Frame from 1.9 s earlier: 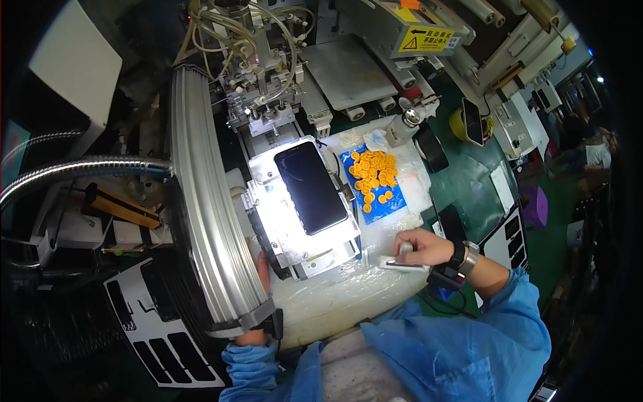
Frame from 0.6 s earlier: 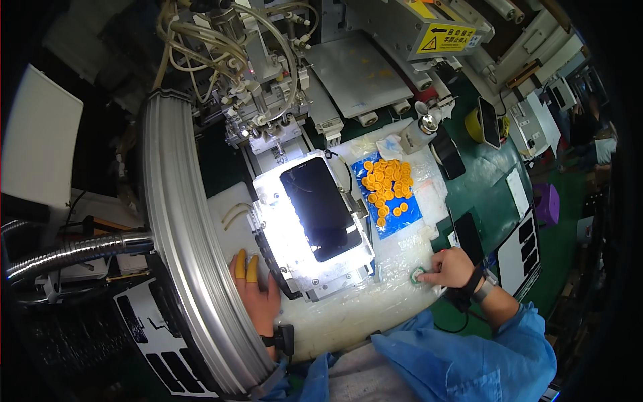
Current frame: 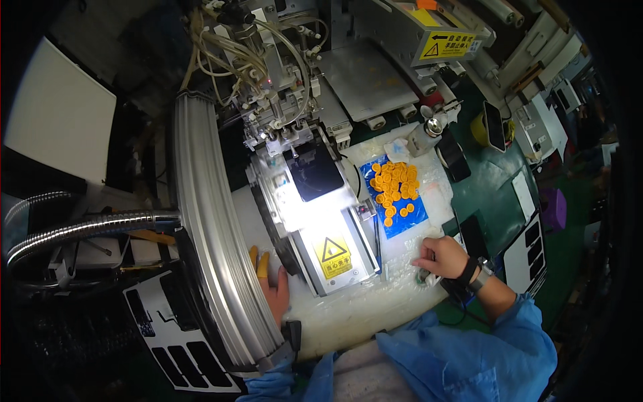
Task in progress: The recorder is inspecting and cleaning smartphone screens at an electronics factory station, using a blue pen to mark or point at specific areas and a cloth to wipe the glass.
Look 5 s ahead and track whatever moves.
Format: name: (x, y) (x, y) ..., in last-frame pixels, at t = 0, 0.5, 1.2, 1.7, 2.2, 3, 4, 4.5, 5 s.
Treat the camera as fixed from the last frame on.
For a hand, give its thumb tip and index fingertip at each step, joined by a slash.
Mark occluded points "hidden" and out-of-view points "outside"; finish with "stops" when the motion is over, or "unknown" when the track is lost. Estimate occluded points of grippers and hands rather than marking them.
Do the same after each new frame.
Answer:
black smartphone screen: (313, 169) (313, 169) (313, 169) (334, 202) (309, 295) (151, 315) (158, 307) stops
black smartphone screen: hidden hidden hidden hidden hidden hidden hidden (134, 333) (344, 343)
white wiping cloth: (431, 278) (427, 278) (426, 278) (426, 277) (425, 275) (428, 267) (421, 270) (420, 274) (410, 315)
left hand: (281, 273)/(267, 256) (279, 273)/(255, 251) (323, 214)/(294, 178) (356, 205)/(312, 190) (283, 307)/(311, 266) (139, 314)/(144, 313) (144, 307)/(132, 309) (128, 331)/(122, 333) (319, 344)/(320, 340)
right hand: (416, 264)/(429, 260) (413, 267)/(427, 260) (412, 266)/(426, 259) (411, 265)/(425, 259) (411, 264)/(426, 257) (416, 255)/(428, 248) (409, 258)/(422, 252) (409, 262)/(421, 255) (388, 298)/(391, 287)

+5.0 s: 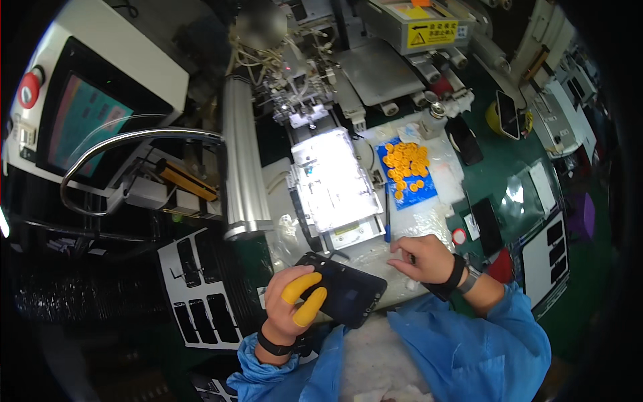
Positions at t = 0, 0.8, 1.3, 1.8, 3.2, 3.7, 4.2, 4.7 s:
black smartphone screen: (340, 289) (354, 222) (335, 167) stops
white wiping cloth: (413, 284) (418, 275) (396, 200) (411, 211) (341, 150) (342, 198) (328, 161) (329, 144)
left hand: (319, 292)/(319, 284) (345, 240)/(328, 215) (357, 213)/(338, 161) (356, 207)/(341, 164) (297, 238)/(282, 218) stops
right hand: (392, 265)/(396, 254) (382, 252)/(388, 254) (363, 179)/(373, 189) (381, 188)/(381, 187) (375, 155)/(362, 139) (367, 200)/(348, 191) (359, 161)/(343, 154) (352, 142)/(339, 135)

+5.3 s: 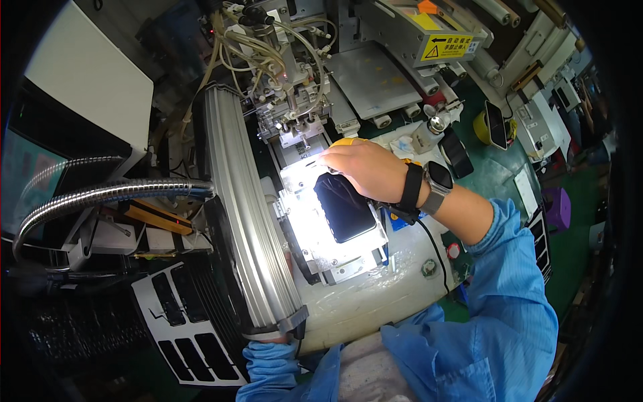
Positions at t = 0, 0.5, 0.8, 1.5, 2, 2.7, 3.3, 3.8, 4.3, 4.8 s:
black smartphone screen: (342, 201) (342, 201) (342, 201) (342, 201) (342, 201) (342, 201) (342, 201) (342, 201) (342, 201) (354, 190)
white wiping cloth: (312, 173) (323, 197) (329, 211) (348, 243) (376, 261) (442, 276) (427, 271) (427, 272) (424, 271) (420, 270)
left hand: (289, 262)/(271, 242) (285, 257)/(268, 240) (285, 259)/(267, 242) (284, 259)/(265, 242) (286, 259)/(268, 241) (282, 262)/(265, 243) (284, 259)/(265, 244) (299, 259)/(274, 236) (337, 226)/(313, 196) (358, 189)/(321, 181)
right hand: (345, 169)/(327, 163) (360, 195)/(339, 185) (365, 212)/(345, 201) (379, 246)/(360, 236) (401, 263)/(389, 250) (433, 268)/(447, 265) (416, 257)/(425, 251) (412, 260)/(426, 253) (410, 260)/(423, 252) (407, 260)/(420, 252)

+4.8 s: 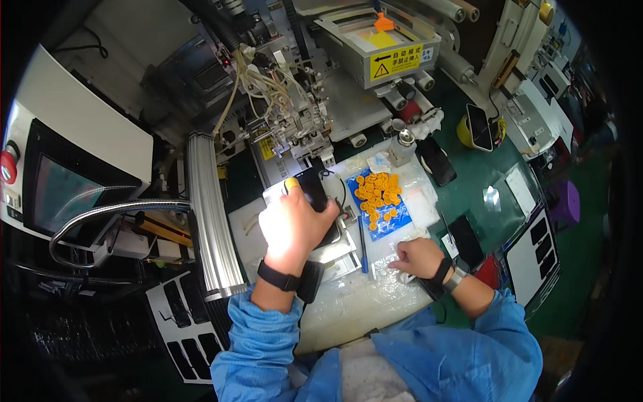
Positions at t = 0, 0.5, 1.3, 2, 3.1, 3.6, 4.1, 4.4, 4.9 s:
black smartphone screen: (315, 204) (292, 267) (160, 318) (163, 308) stops
black smartphone screen: hidden hidden hidden hidden (301, 342) (323, 335) (322, 226) (313, 211) (311, 212)
white wiping cloth: (406, 277) (407, 277) (414, 268) (416, 268) (378, 318) (371, 333) (371, 256) (357, 230) (373, 252)
left hand: (328, 203)/(296, 199) (272, 272)/(298, 249) (148, 317)/(153, 317) (170, 328)/(169, 329) (286, 344)/(281, 339) (322, 339)/(311, 326) (332, 261)/(315, 219) (327, 247)/(309, 200) (325, 247)/(310, 200)
right hand: (392, 268)/(405, 260) (393, 266)/(407, 259) (402, 259)/(414, 252) (403, 256)/(414, 252) (357, 299)/(360, 290) (343, 323)/(334, 316) (340, 233)/(347, 241) (331, 210)/(338, 221) (343, 231)/(349, 230)

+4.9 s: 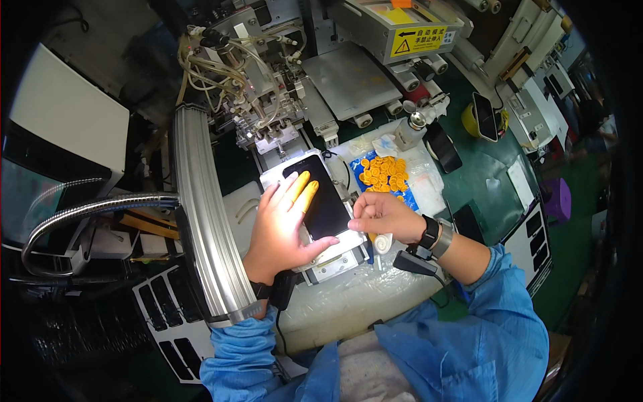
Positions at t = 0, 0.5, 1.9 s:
white wiping cloth: (383, 243) (402, 216) (302, 179)
left hand: (332, 239)/(316, 186) (292, 235)/(265, 205) (276, 249)/(254, 239)
right hand: (351, 221)/(356, 219) (397, 189)/(391, 194) (328, 174)/(311, 168)

